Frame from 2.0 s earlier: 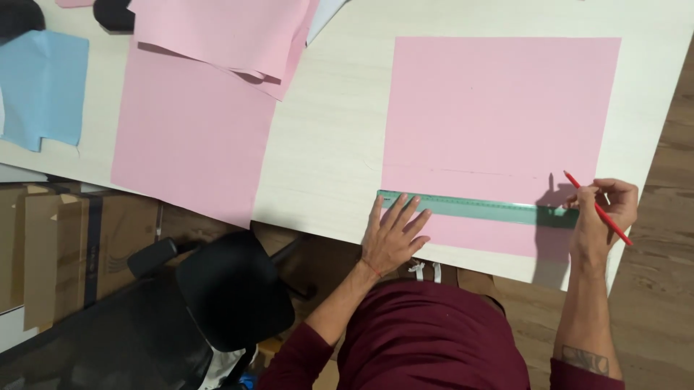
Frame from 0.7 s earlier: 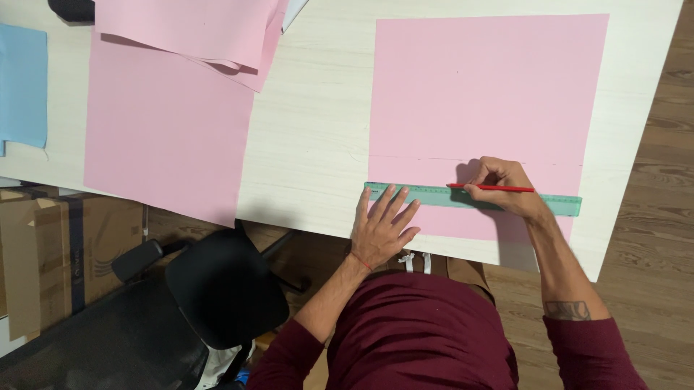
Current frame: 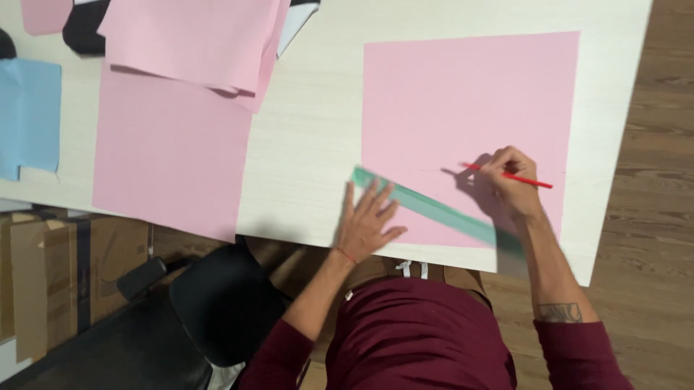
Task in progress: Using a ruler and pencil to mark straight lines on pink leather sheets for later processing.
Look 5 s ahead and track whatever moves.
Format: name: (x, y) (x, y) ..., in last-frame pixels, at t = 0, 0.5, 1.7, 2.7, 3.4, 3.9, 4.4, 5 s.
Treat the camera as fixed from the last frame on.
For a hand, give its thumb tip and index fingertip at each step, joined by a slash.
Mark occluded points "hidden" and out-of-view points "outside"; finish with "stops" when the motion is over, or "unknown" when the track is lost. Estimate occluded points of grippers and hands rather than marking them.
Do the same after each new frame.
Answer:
green plastic ruler: (442, 213) (422, 136) (428, 142) (427, 145) (423, 148) (424, 145) (318, 136) (318, 137)
red pencil: (507, 175) (533, 167) (527, 168) (510, 128) (452, 75) (458, 283) (433, 202) (425, 183)
left hand: (409, 227)/(396, 200) (429, 149)/(425, 95) (426, 187)/(429, 115) (425, 190)/(428, 118) (422, 192)/(426, 120) (421, 191)/(426, 115) (345, 180)/(338, 129) (368, 209)/(362, 153)
right hand: (481, 165)/(492, 169) (518, 161)/(525, 162) (513, 162)/(522, 163) (503, 119)/(506, 116) (444, 71)/(450, 70) (450, 284)/(447, 280) (422, 201)/(427, 199) (417, 184)/(422, 183)

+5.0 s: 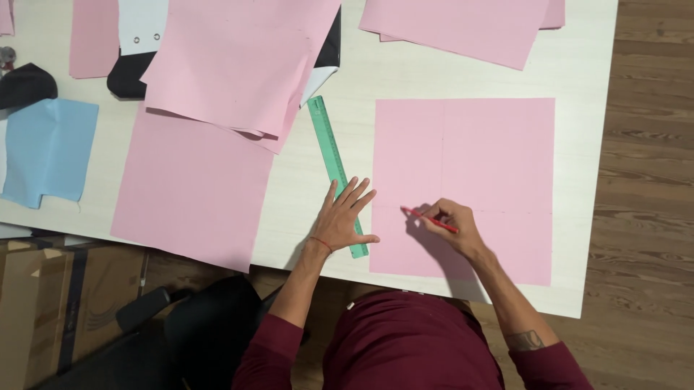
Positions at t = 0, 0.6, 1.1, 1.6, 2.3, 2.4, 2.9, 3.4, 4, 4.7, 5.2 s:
red pencil: (430, 220) (483, 222) (546, 224) (569, 233) (558, 245) (560, 249) (569, 253) (565, 250) (570, 265) (640, 266) (521, 240)
pink leather sheet: (462, 190) (462, 190) (462, 190) (458, 186) (421, 147) (360, 108) (235, 49) (241, 41) stops
pink leather sheet: (453, 24) (453, 24) (453, 24) (453, 24) (453, 24) (453, 24) (453, 24) (453, 24) outside (506, 129) (491, 164)
left hand: (379, 243)/(375, 192) (384, 242)/(376, 192) (385, 234)/(370, 189) (386, 207)/(366, 172) (357, 116)/(350, 93) (280, 69)/(264, 47) (257, 103)/(269, 110) (336, 7)/(343, 3) (467, 33)/outside (435, 183)/(434, 163) (417, 184)/(420, 154)
right hand: (424, 221)/(428, 220) (475, 222)/(479, 221) (536, 221)/(541, 220) (564, 228)/(569, 228) (561, 236)/(564, 248) (562, 240)/(566, 250) (575, 244)/(574, 252) (571, 242)/(565, 252) (573, 262)/(572, 270) (654, 254)/(649, 246) (509, 233)/(497, 213)

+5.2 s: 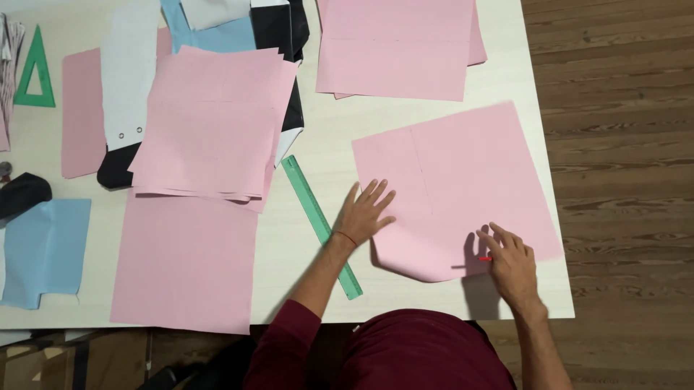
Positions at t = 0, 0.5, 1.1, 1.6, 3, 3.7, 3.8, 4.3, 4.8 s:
green plastic ruler: (321, 225) (321, 225) (321, 235) (338, 226) (447, 202) stops
red pencil: (505, 257) (526, 233) (519, 220) (456, 250) (510, 220) (515, 221) (528, 226) (463, 186) (457, 196)
pink leather sheet: (455, 193) (458, 209) (448, 217) (444, 237) stops
left hand: (397, 221)/(394, 193) (398, 269)/(394, 249) (330, 237)/(304, 215) (344, 226)/(334, 213) (417, 245)/(407, 206) stops
right hand: (493, 252)/(477, 235) (513, 229)/(498, 219) (506, 220)/(493, 220) (427, 262)/(425, 231) (467, 221)/(483, 198) (487, 211)/(487, 200) (525, 205)/(514, 222) (482, 161)/(451, 183) (440, 200)/(446, 199)

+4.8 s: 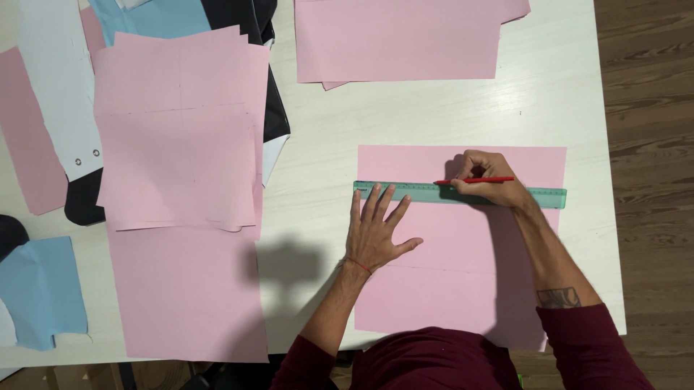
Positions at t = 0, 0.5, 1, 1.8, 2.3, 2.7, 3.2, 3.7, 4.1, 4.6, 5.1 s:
green plastic ruler: (459, 194) (458, 194) (456, 197) (459, 289) (454, 291) (452, 295) (447, 297) (448, 298) (446, 297) (445, 295) (410, 232)
red pencil: (474, 181) (475, 180) (473, 180) (504, 152) (535, 232) (529, 244) (473, 281) (466, 283) (464, 282) (467, 275) (511, 252)
left hand: (422, 239)/(409, 197) (421, 238)/(408, 197) (421, 241)/(407, 199) (414, 321)/(406, 288) (410, 320)/(400, 288) (412, 323)/(402, 290) (410, 326)/(399, 295) (410, 327)/(399, 296) (409, 325)/(399, 296) (409, 324)/(397, 295) (402, 251)/(391, 192)
right hand: (453, 186)/(460, 184) (453, 185)/(462, 183) (451, 186)/(459, 183) (480, 142)/(481, 137) (507, 217)/(517, 215) (499, 233)/(509, 228) (443, 279)/(450, 277) (440, 280)/(447, 279) (439, 279)/(447, 279) (440, 270)/(445, 269) (488, 235)/(498, 238)

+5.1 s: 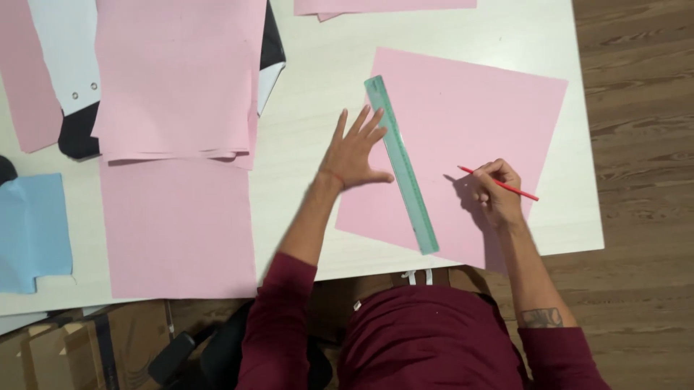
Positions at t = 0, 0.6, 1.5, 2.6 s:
green plastic ruler: (402, 165) (404, 174) (415, 156) (417, 156)
red pencil: (498, 183) (491, 157) (491, 157) (451, 100)
left hand: (396, 182)/(384, 128) (406, 190)/(394, 137) (419, 189)/(413, 124) (420, 191)/(414, 124)
right hand: (475, 170)/(484, 172) (469, 147)/(476, 147) (467, 148)/(474, 149) (436, 95)/(436, 86)

